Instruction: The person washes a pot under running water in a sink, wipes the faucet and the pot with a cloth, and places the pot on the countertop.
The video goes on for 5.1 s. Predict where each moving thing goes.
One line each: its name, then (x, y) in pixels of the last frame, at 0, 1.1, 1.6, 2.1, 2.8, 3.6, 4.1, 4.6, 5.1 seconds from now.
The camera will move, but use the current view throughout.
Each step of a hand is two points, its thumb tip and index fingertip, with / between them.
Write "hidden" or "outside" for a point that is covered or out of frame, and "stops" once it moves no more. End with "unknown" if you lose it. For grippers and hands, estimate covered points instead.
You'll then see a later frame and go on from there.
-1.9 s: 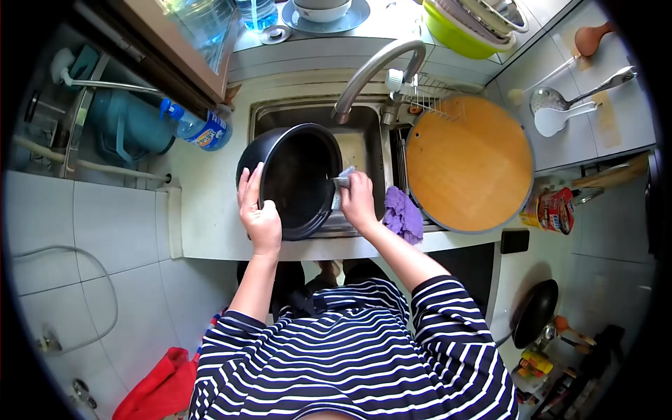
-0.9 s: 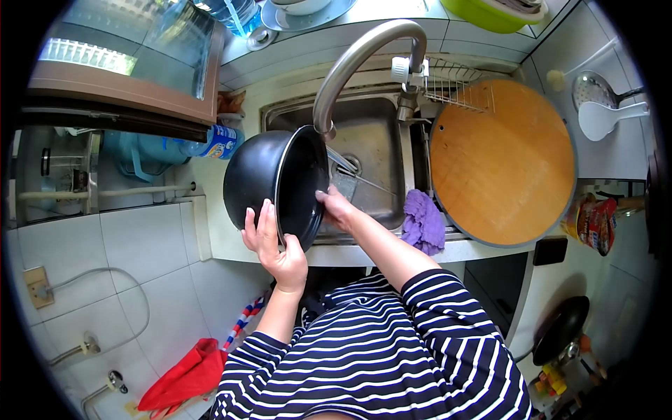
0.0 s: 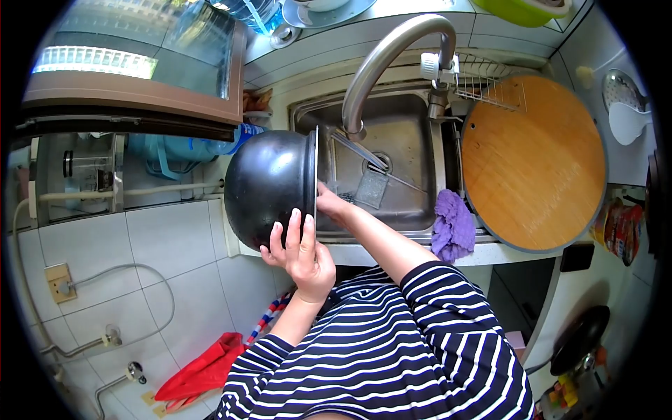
black pot: (272, 189) (333, 190) (329, 173) (345, 167) (354, 181) (365, 187) (346, 168) (376, 174) (370, 175)
thin metal faucet lever: (450, 119) (450, 119) (450, 119) (437, 121) (449, 123) stops
left hand: (312, 244)/(309, 216) (291, 203)/(279, 183) (295, 202)/(297, 193) (309, 198)/(309, 189) (321, 206)/(322, 197) (325, 197)/(329, 192) (307, 187)/(310, 181) (351, 159)/(354, 163) (330, 153)/(330, 161)
right hand: (300, 206)/(302, 185) (378, 186)/(382, 174) (465, 117)/(440, 132) (447, 117)/(455, 125) (356, 136)/(352, 136) (411, 186)/(409, 181) (390, 173)/(389, 163) (404, 202)/(415, 166) (370, 226)/(378, 185)

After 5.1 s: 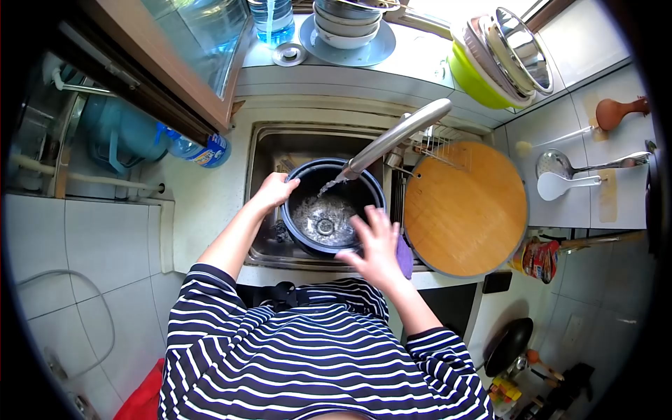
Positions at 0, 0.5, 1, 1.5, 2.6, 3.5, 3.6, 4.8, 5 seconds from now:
black pot: (333, 207) (321, 199) (334, 187) (344, 214) (333, 183) (340, 215) (340, 215) (319, 194) (320, 194)
left hand: (299, 180)/(295, 187) (322, 179)/(321, 161) (359, 186)/(369, 166) (311, 168)/(322, 171) (300, 193)/(291, 173) (317, 202)/(317, 217) (319, 207)/(316, 223) (314, 202)/(313, 210) (315, 202)/(313, 211)
right hand: (345, 252)/(359, 218) (345, 184)/(343, 189) (377, 169)/(363, 169) (391, 207)/(372, 206) (387, 187)/(373, 179) (329, 172)/(336, 165) (334, 168)/(338, 170) (331, 194)/(344, 167) (332, 194)/(345, 168)

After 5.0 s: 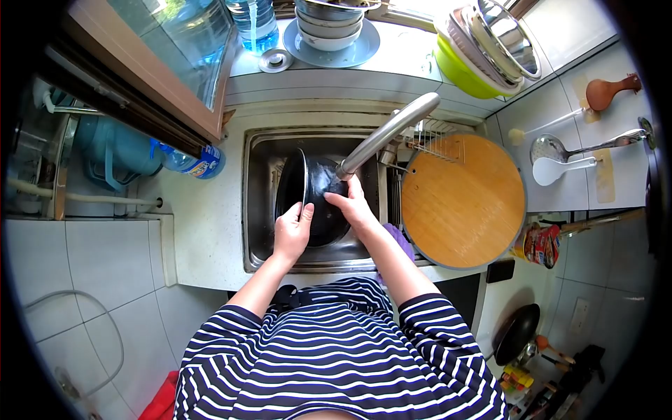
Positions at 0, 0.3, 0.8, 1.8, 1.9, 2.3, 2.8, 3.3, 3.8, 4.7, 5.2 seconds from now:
black pot: (316, 197) (317, 197) (318, 215) (324, 203) (325, 204) (315, 187) (333, 201) (335, 216) (329, 211) (315, 198) (317, 198)
left hand: (311, 206)/(310, 215) (314, 206)/(311, 217) (306, 203)/(304, 210) (342, 172)/(338, 154) (343, 182)/(341, 161) (342, 185)/(342, 163) (296, 169)/(301, 164) (351, 180)/(347, 172) (342, 175)/(343, 164) (274, 199)/(289, 198) (285, 187)/(298, 194)
right hand: (328, 196)/(339, 169) (333, 198)/(337, 172) (337, 174)/(338, 154) (348, 189)/(345, 197) (346, 188)/(342, 195) (345, 166)/(336, 166) (381, 190)/(365, 184) (363, 210)/(353, 218) (358, 193)/(349, 207) (368, 191)/(352, 189) (329, 195)/(338, 174)

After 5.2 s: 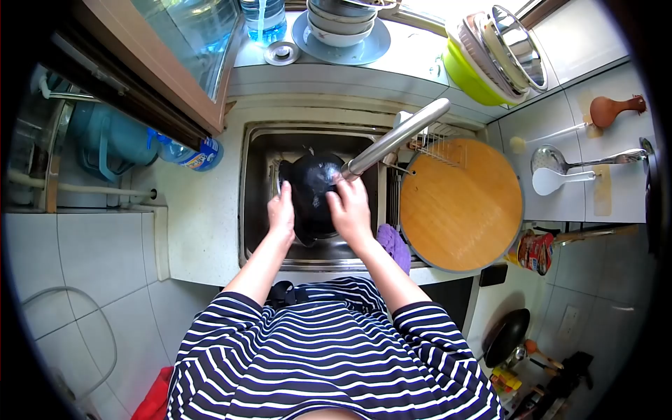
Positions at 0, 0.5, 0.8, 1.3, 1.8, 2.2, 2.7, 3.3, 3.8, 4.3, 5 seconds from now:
black pot: (318, 196) (338, 211) (323, 184) (325, 202) (320, 209) (324, 214) (316, 207) (325, 184) (344, 182) (326, 194) (286, 207)
left hand: (285, 183)/(298, 191) (315, 195)/(318, 208) (288, 166)/(303, 183) (290, 193)/(300, 208) (307, 206)/(302, 222) (291, 199)/(295, 216) (276, 196)/(290, 203) (313, 177)/(318, 174) (327, 169)/(332, 171) (298, 179)/(308, 185) (234, 210)/(259, 202)
right hand: (332, 194)/(341, 173) (326, 172)/(330, 161) (319, 223)/(309, 200) (344, 159)/(336, 161) (312, 173)/(319, 165) (323, 164)/(325, 172) (345, 162)/(332, 170) (338, 212)/(340, 188) (415, 178)/(402, 175) (431, 168)/(411, 162) (343, 225)/(338, 228)

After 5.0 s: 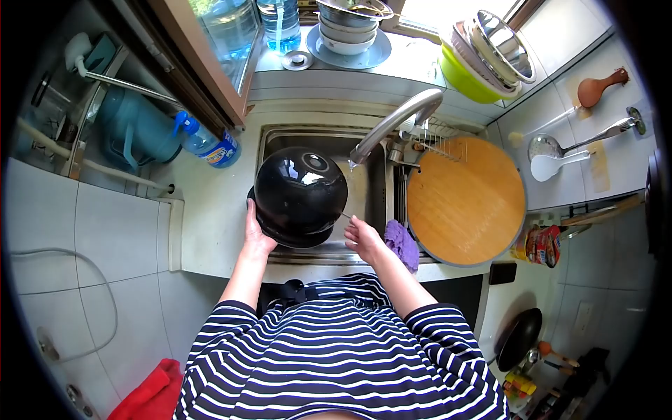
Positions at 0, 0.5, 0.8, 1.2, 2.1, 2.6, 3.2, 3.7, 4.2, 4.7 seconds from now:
black pot: (299, 195) (300, 200) (316, 200) (361, 214) (333, 223) (327, 206) (322, 209) (309, 218) (310, 221) (308, 210)
purple cloth: (401, 245) (401, 245) (401, 245) (401, 245) (401, 245) (398, 238) (367, 209) (313, 190) (314, 181) (311, 198)
left hand: (251, 196)/(274, 191) (275, 216)/(282, 208) (287, 221)/(293, 219) (303, 207)/(312, 211) (329, 211)/(321, 208) (323, 193)/(315, 203) (309, 186)/(316, 200) (289, 203)/(293, 207) (283, 204)/(288, 218) (281, 192)/(297, 199)
right hand: (353, 216)/(348, 221) (354, 201)/(332, 195) (372, 194)/(352, 187) (407, 206)/(389, 205) (359, 205)/(364, 184) (391, 254)/(405, 238) (373, 213)/(369, 208) (299, 195)/(301, 179) (295, 183)/(297, 172) (318, 228)/(313, 213)

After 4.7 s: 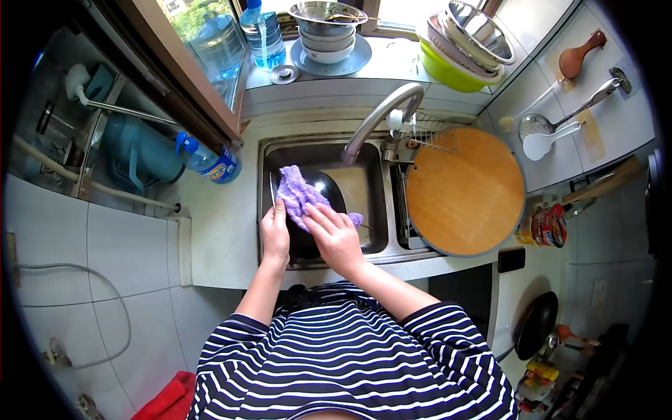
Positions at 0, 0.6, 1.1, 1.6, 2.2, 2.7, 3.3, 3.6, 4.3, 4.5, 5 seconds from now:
black pot: (306, 212) (299, 214) (293, 217) (273, 205) (281, 210) (294, 213) (275, 216) (231, 224) (195, 234) (201, 234) (196, 231)
purple cloth: (306, 199) (331, 187) (336, 197) (340, 211) (323, 196) (348, 227) (331, 254) (295, 261) (251, 258) (250, 260) (277, 236)
left hand: (278, 198)/(295, 203) (269, 207)/(283, 215) (258, 220)/(270, 235) (229, 196)/(248, 187) (244, 213)/(260, 203) (245, 214)/(260, 205) (272, 213)/(273, 203) (264, 246)/(255, 241) (230, 260)/(227, 254) (236, 262)/(233, 254) (275, 228)/(270, 207)
right hand: (316, 229)/(309, 214) (324, 200)/(323, 184) (322, 170)/(316, 179) (344, 204)/(344, 203) (331, 182)/(325, 186) (350, 201)/(342, 205) (329, 232)/(338, 212) (292, 240)/(292, 219) (250, 239)/(247, 229) (248, 235)/(244, 235) (284, 214)/(281, 207)

